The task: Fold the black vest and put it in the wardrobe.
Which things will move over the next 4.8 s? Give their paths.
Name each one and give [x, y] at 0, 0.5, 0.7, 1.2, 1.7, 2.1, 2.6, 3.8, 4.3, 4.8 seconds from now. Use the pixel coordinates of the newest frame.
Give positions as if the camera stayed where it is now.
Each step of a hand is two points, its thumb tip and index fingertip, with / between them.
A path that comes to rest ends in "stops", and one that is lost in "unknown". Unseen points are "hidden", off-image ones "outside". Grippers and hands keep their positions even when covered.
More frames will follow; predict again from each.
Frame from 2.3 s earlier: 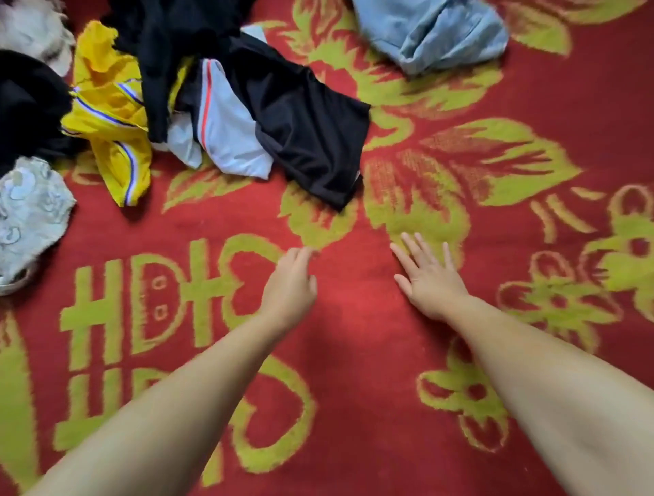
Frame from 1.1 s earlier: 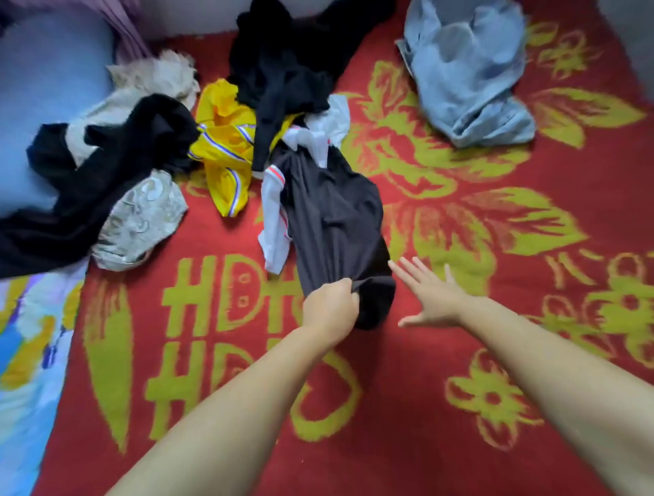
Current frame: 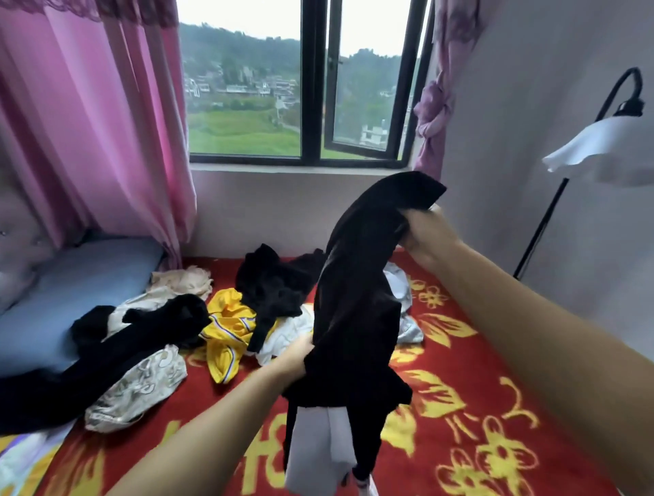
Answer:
black jersey top with white sleeves: [356, 327] [323, 342] [341, 336] [363, 380] [387, 380] [339, 452] [348, 453] [378, 453] [347, 452] [333, 419]
left hand: [331, 338]/[328, 347] [313, 264]/[318, 273] [324, 238]/[337, 256] [317, 315]/[321, 298] [349, 349]/[354, 358] [350, 328]/[358, 320] [319, 355]/[312, 373] [244, 359]/[260, 364] [278, 317]/[256, 326] [293, 323]/[293, 321]
right hand: [390, 209]/[382, 201] [366, 281]/[377, 236] [342, 293]/[345, 246] [381, 280]/[378, 276] [383, 309]/[379, 297] [333, 351]/[356, 269] [406, 317]/[400, 314] [433, 286]/[429, 293] [427, 303]/[439, 314] [386, 284]/[406, 321]

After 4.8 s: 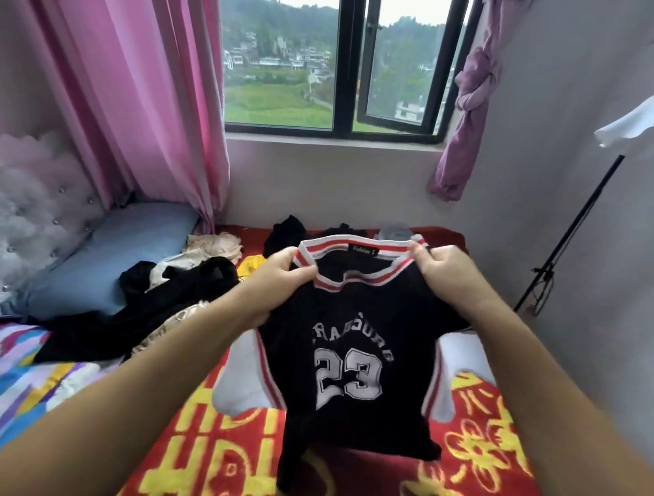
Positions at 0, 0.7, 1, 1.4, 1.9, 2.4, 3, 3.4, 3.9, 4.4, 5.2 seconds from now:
black jersey top with white sleeves: [353, 353] [349, 359] [320, 364] [301, 339] [323, 235] [327, 418] [325, 427] [330, 425] [331, 419] [327, 413] [327, 415]
left hand: [320, 272]/[320, 271] [344, 274]/[332, 221] [341, 243]/[324, 251] [311, 227]/[284, 234] [301, 168]/[272, 179] outside outside outside outside/[372, 479] [330, 474]/[325, 453] outside
right hand: [411, 243]/[428, 277] [365, 273]/[336, 260] [368, 333]/[367, 324] [391, 317]/[399, 326] [421, 213]/[418, 221] outside [407, 449]/[413, 454] [427, 454]/[435, 466] [407, 446]/[410, 452] [349, 463]/[349, 448] outside

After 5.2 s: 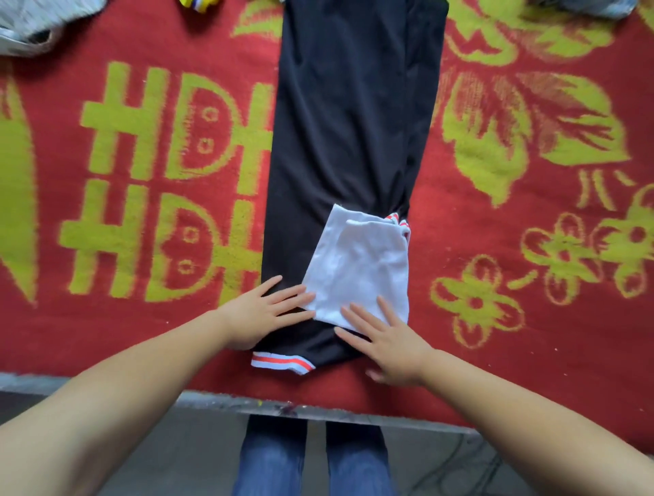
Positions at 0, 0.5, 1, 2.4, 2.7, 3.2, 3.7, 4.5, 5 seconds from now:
black jersey top with white sleeves: [342, 179] [343, 166] [347, 140] [351, 136] [347, 173] [347, 186] [346, 187] [344, 203] [353, 172]
left hand: [266, 317]/[315, 307] [277, 306]/[301, 295] [270, 198]/[273, 208] [288, 242]/[329, 208] [290, 284]/[328, 270] [293, 186]/[288, 172] [331, 243]/[318, 211] [283, 254]/[291, 260] [286, 126]/[266, 118]
right hand: [376, 373]/[343, 326] [374, 305]/[341, 278] [401, 206]/[391, 182] [391, 272]/[366, 224] [401, 278]/[360, 267] [408, 201]/[404, 181] [381, 232]/[383, 208] [404, 250]/[383, 238] [420, 128]/[428, 103]

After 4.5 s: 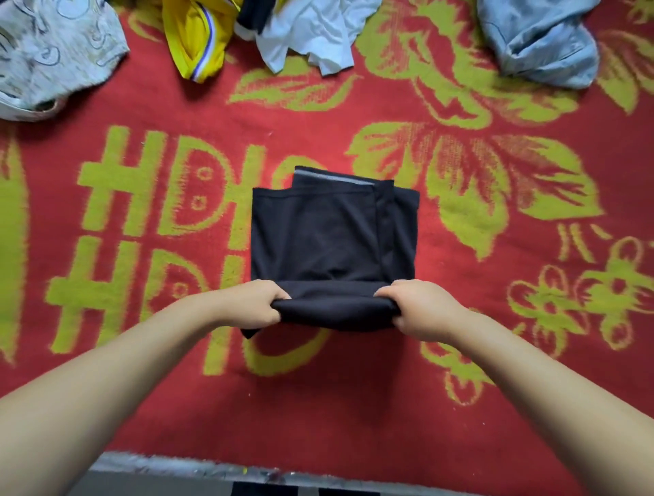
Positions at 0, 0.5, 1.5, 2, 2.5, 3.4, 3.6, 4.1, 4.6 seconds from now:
black jersey top with white sleeves: [333, 261] [342, 227] [340, 226] [339, 159] hidden hidden hidden hidden hidden
left hand: [271, 314]/[280, 320] [277, 186]/[258, 177] [306, 277]/[327, 229] [281, 177]/[326, 127] outside unknown
right hand: [392, 307]/[372, 294] [404, 189]/[411, 166] [383, 283]/[363, 233] [406, 177]/[374, 131] [306, 227]/[196, 160] unknown

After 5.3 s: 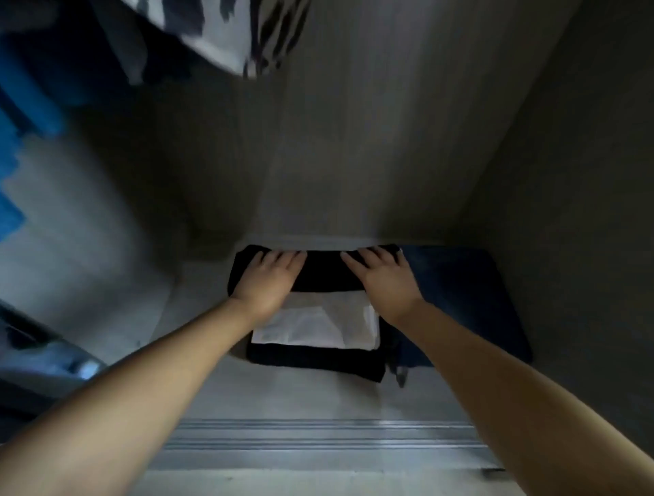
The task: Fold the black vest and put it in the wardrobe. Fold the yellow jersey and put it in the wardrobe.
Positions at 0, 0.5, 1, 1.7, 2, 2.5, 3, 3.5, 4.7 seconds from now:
black jersey top with white sleeves: [323, 270] [326, 326] [327, 320] [348, 311] [348, 311] [348, 311] hidden hidden hidden
left hand: [280, 273]/[296, 250] [286, 338]/[320, 306] [326, 329]/[322, 301] [340, 308]/[332, 284] [389, 223]/[380, 217] unknown
right hand: [367, 277]/[345, 246] [375, 348]/[345, 315] [339, 314]/[345, 292] [352, 307]/[360, 290] [427, 239]/[423, 255] unknown

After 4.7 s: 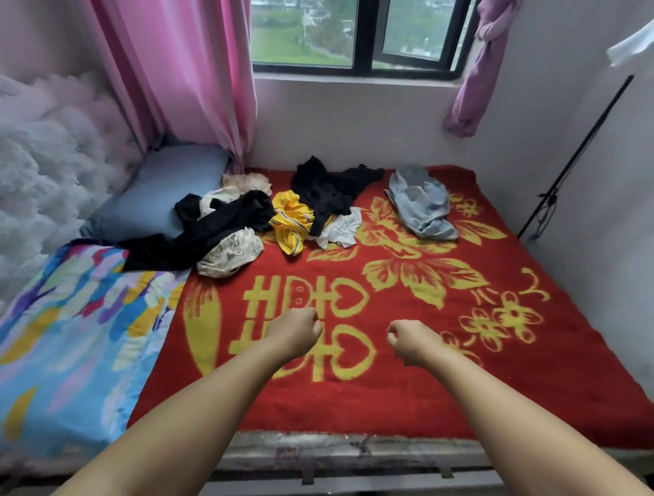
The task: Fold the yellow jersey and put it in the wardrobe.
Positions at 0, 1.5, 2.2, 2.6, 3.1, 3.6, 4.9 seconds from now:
yellow basketball jersey: [290, 220] [292, 222] [294, 238] [305, 222] [324, 220] [319, 188] [350, 193]
left hand: [317, 317]/[313, 323] [298, 255]/[291, 253] [286, 282]/[288, 275] [308, 239]/[306, 237] [309, 156]/[310, 164] [332, 91]/[334, 98] [286, 62]/[292, 75]
right hand: [392, 330]/[388, 339] [324, 290]/[325, 280] [320, 289]/[321, 276] [314, 243]/[312, 242] [345, 143]/[342, 149] [335, 96]/[336, 107] [419, 69]/[403, 79]

